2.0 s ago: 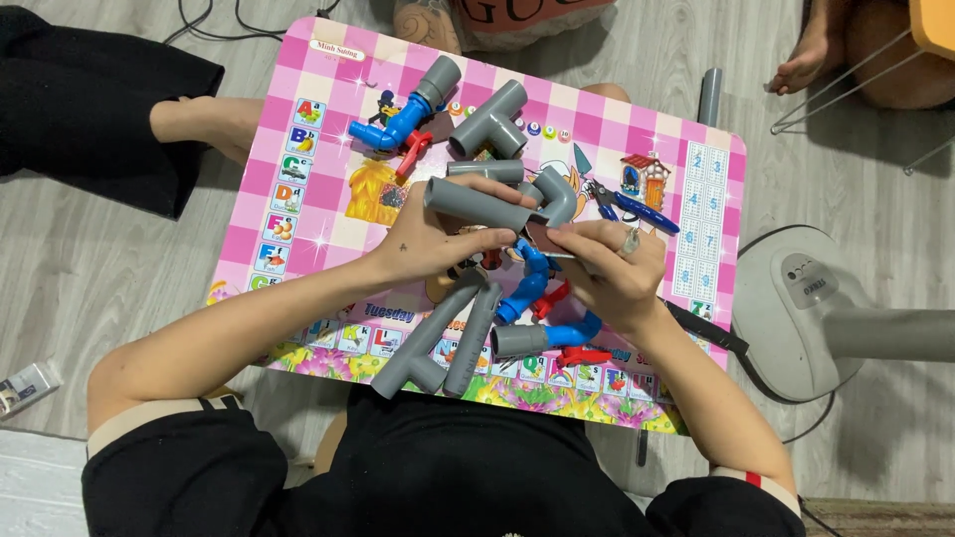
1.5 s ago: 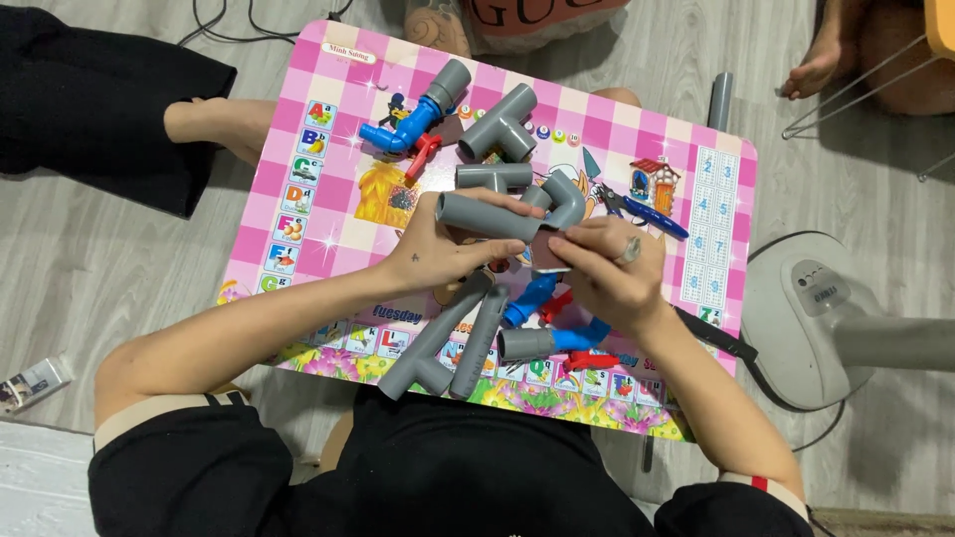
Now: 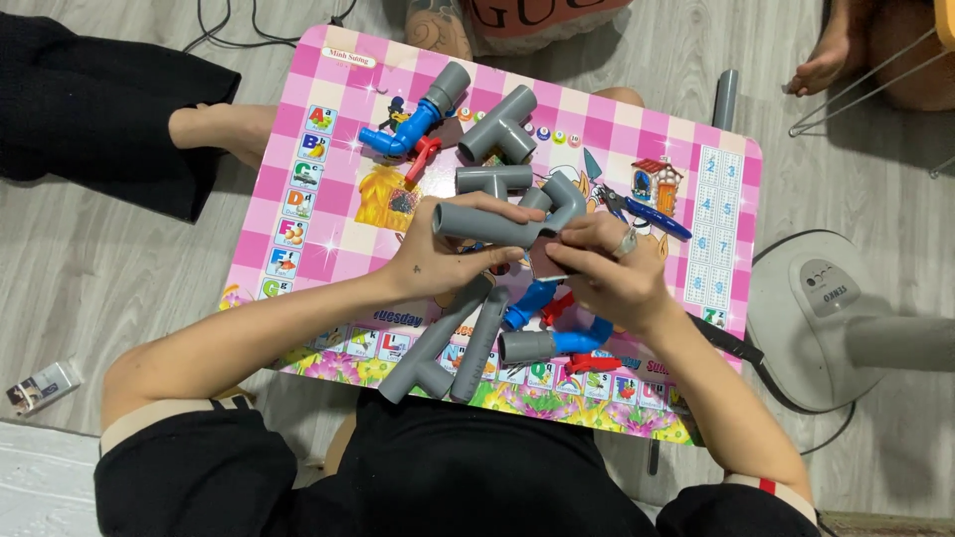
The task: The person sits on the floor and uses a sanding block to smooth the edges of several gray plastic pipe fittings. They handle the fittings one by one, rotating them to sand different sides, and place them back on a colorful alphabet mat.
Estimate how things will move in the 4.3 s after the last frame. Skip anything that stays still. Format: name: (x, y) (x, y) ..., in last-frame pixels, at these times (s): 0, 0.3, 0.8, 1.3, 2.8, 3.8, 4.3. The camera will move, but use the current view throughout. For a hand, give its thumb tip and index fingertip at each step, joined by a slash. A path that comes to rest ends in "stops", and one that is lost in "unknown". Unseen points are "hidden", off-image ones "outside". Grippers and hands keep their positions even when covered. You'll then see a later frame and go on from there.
reddish-brown folded sandpaper: (549, 258) (553, 254) (558, 250) (565, 237) stops
left hand: (523, 254)/(530, 221) (520, 253)/(527, 221) (521, 249)/(528, 214) (520, 246)/(526, 207) stops
right hand: (566, 240)/(555, 250) (573, 236)/(560, 243) (580, 230)/(563, 238) (585, 225)/(564, 230) (584, 227)/(558, 228) (574, 224)/(564, 219) (575, 225)/(563, 223)

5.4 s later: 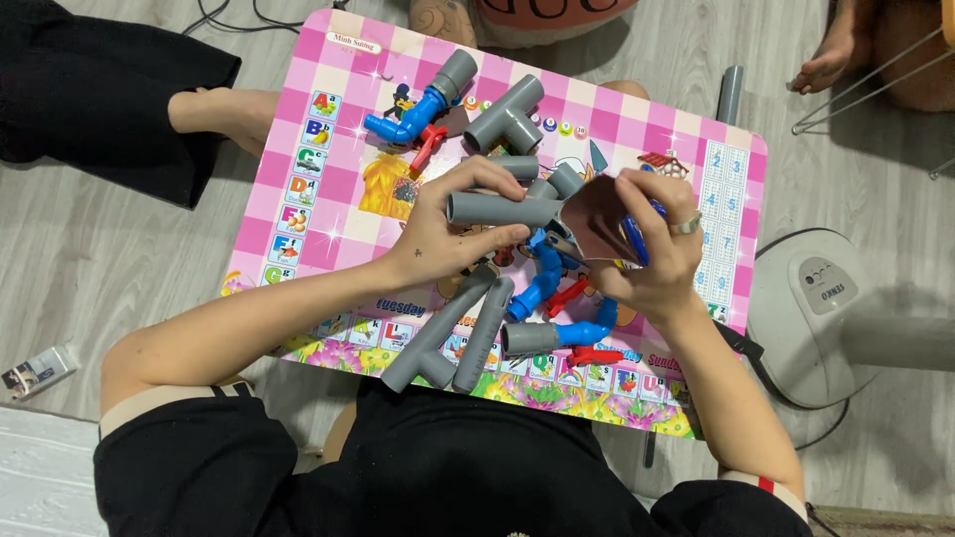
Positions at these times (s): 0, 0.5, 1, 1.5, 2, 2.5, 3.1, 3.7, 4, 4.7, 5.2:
reddish-brown folded sandpaper: (597, 221) (567, 229) (566, 235) (568, 229) (571, 225) (581, 211) (561, 239) (587, 214) (555, 239) stops
right hand: (583, 225)/(611, 178) (582, 227)/(544, 205) (561, 231)/(543, 214) (557, 216)/(548, 209) (565, 219)/(545, 208) (563, 218)/(549, 208) (554, 239)/(538, 226) (561, 238)/(551, 220) (555, 256)/(534, 233) (549, 260)/(532, 241) (560, 259)/(537, 236)

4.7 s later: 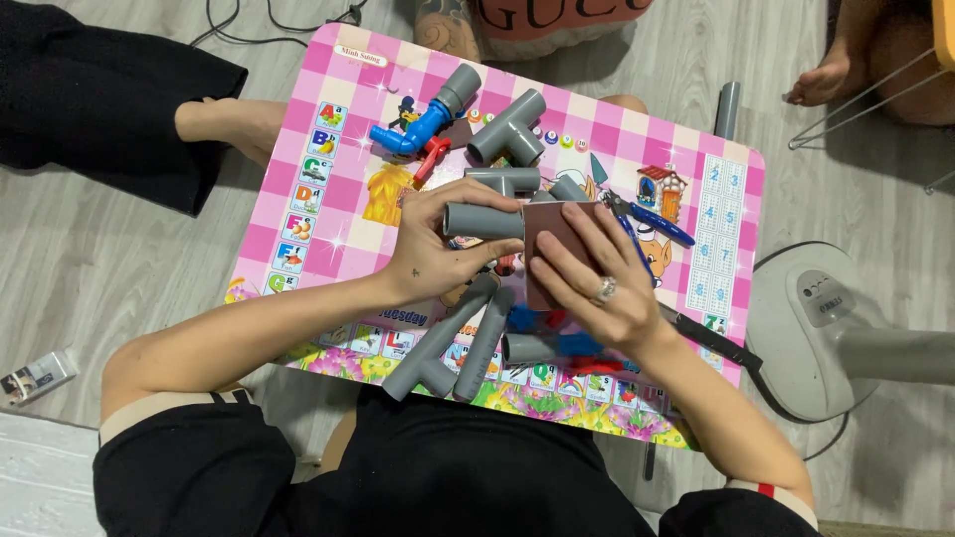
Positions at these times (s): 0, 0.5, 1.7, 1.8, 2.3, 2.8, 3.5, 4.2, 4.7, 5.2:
gray plastic pipe fitting: (498, 224) (499, 225) (505, 222) (509, 219) (506, 218) (515, 217) (508, 224) (521, 219) (510, 225) (502, 233)
reddish-brown folded sandpaper: (564, 254) (563, 251) (572, 254) (591, 217) (572, 231) (609, 214) (577, 237) (631, 206) (583, 235) (572, 243)
left hand: (522, 240)/(517, 204) (523, 242)/(519, 206) (528, 239)/(522, 203) (525, 238)/(520, 202) (518, 233)/(511, 201) (520, 240)/(514, 180) (517, 237)/(516, 179) (520, 239)/(522, 187) (515, 235)/(519, 158) (513, 245)/(522, 165)
right hand: (552, 269)/(535, 251) (563, 268)/(541, 246) (568, 271)/(551, 243) (582, 241)/(565, 218) (568, 236)/(532, 236) (579, 234)/(553, 219) (572, 244)/(545, 233) (593, 222)/(573, 207) (585, 237)/(552, 223) (574, 256)/(539, 234)

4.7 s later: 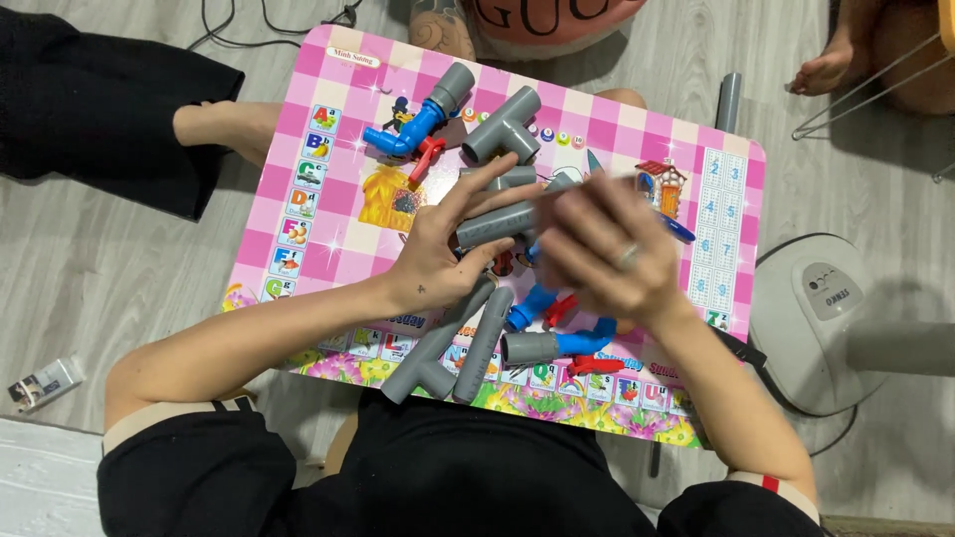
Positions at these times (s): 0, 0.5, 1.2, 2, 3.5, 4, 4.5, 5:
gray plastic pipe fitting: (504, 224) (496, 231) (510, 229) hidden (516, 220) (529, 206) (537, 187) (546, 206)
reddish-brown folded sandpaper: (579, 233) (568, 241) (599, 221) (580, 239) (601, 217) (633, 190) (629, 205) (607, 206)
left hand: (510, 233)/(512, 156) (509, 244)/(516, 163) (512, 244)/(520, 171) (517, 241)/(553, 233) (513, 252)/(566, 273) (507, 245)/(551, 247) (494, 223)/(523, 189) (505, 233)/(542, 220)
right hand: (581, 234)/(547, 221) (570, 254)/(534, 232) (576, 268)/(549, 227) (579, 256)/(545, 234) (563, 244)/(553, 229) (616, 222)/(592, 190) (625, 205)/(631, 166) (596, 241)/(585, 193)

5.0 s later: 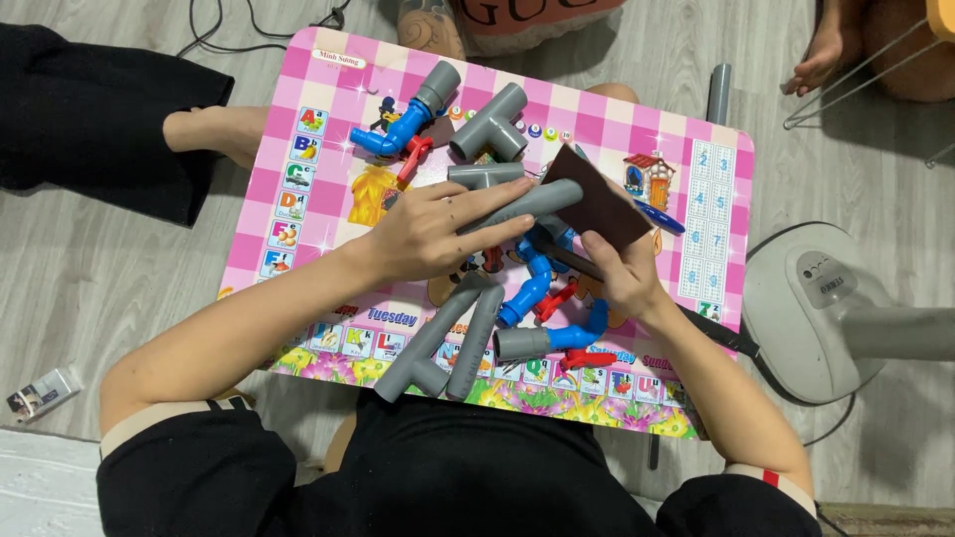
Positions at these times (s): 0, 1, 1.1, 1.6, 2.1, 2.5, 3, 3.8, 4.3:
gray plastic pipe fitting: (534, 204) (512, 182) (517, 185) (524, 190) (524, 195) (521, 188) stops
reddish-brown folded sandpaper: (595, 203) (596, 203) (599, 201) (607, 198) (609, 207) (616, 203) stops
left hand: (495, 232)/(531, 218) (482, 211)/(515, 189) (486, 214)/(520, 195) (490, 216)/(523, 200) stops
right hand: (586, 238)/(574, 190) (656, 218)/(603, 152) (662, 208)/(605, 142) (681, 198)/(595, 157) (678, 206)/(582, 171) (660, 216)/(603, 149) (599, 223)/(591, 190) (600, 222)/(584, 189) (595, 235)/(578, 203)

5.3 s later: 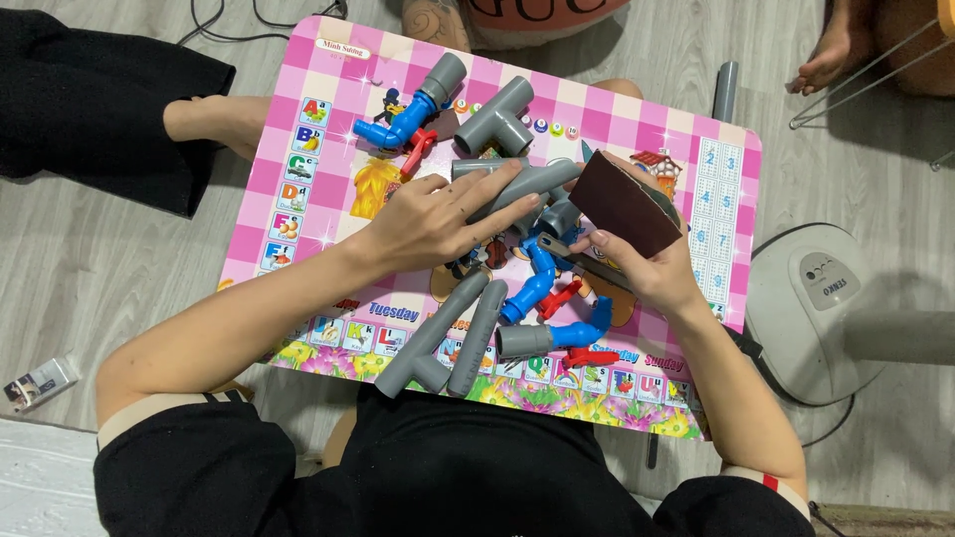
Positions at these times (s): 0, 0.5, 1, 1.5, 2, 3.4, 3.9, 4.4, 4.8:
gray plastic pipe fitting: (530, 183) (530, 183) (531, 184) (528, 206) (525, 218) (524, 214) stops
reddish-brown folded sandpaper: (624, 204) (623, 205) (624, 204) (612, 214) (615, 220) (593, 241) (593, 240) (590, 250) (584, 251)
left hand: (497, 216)/(534, 199) (500, 217)/(536, 198) (497, 216)/(536, 200) (504, 234)/(543, 223) (502, 236)/(542, 222) (513, 248)/(534, 232) (520, 257)/(538, 239) (527, 247)/(551, 235) (522, 252)/(549, 234)
right hand: (597, 237)/(592, 176) (596, 234)/(605, 160) (590, 234)/(623, 144) (593, 233)/(589, 178) (600, 231)/(584, 199) (562, 244)/(561, 213) (564, 242)/(560, 217) (544, 250)/(544, 218) (545, 255)/(543, 218)

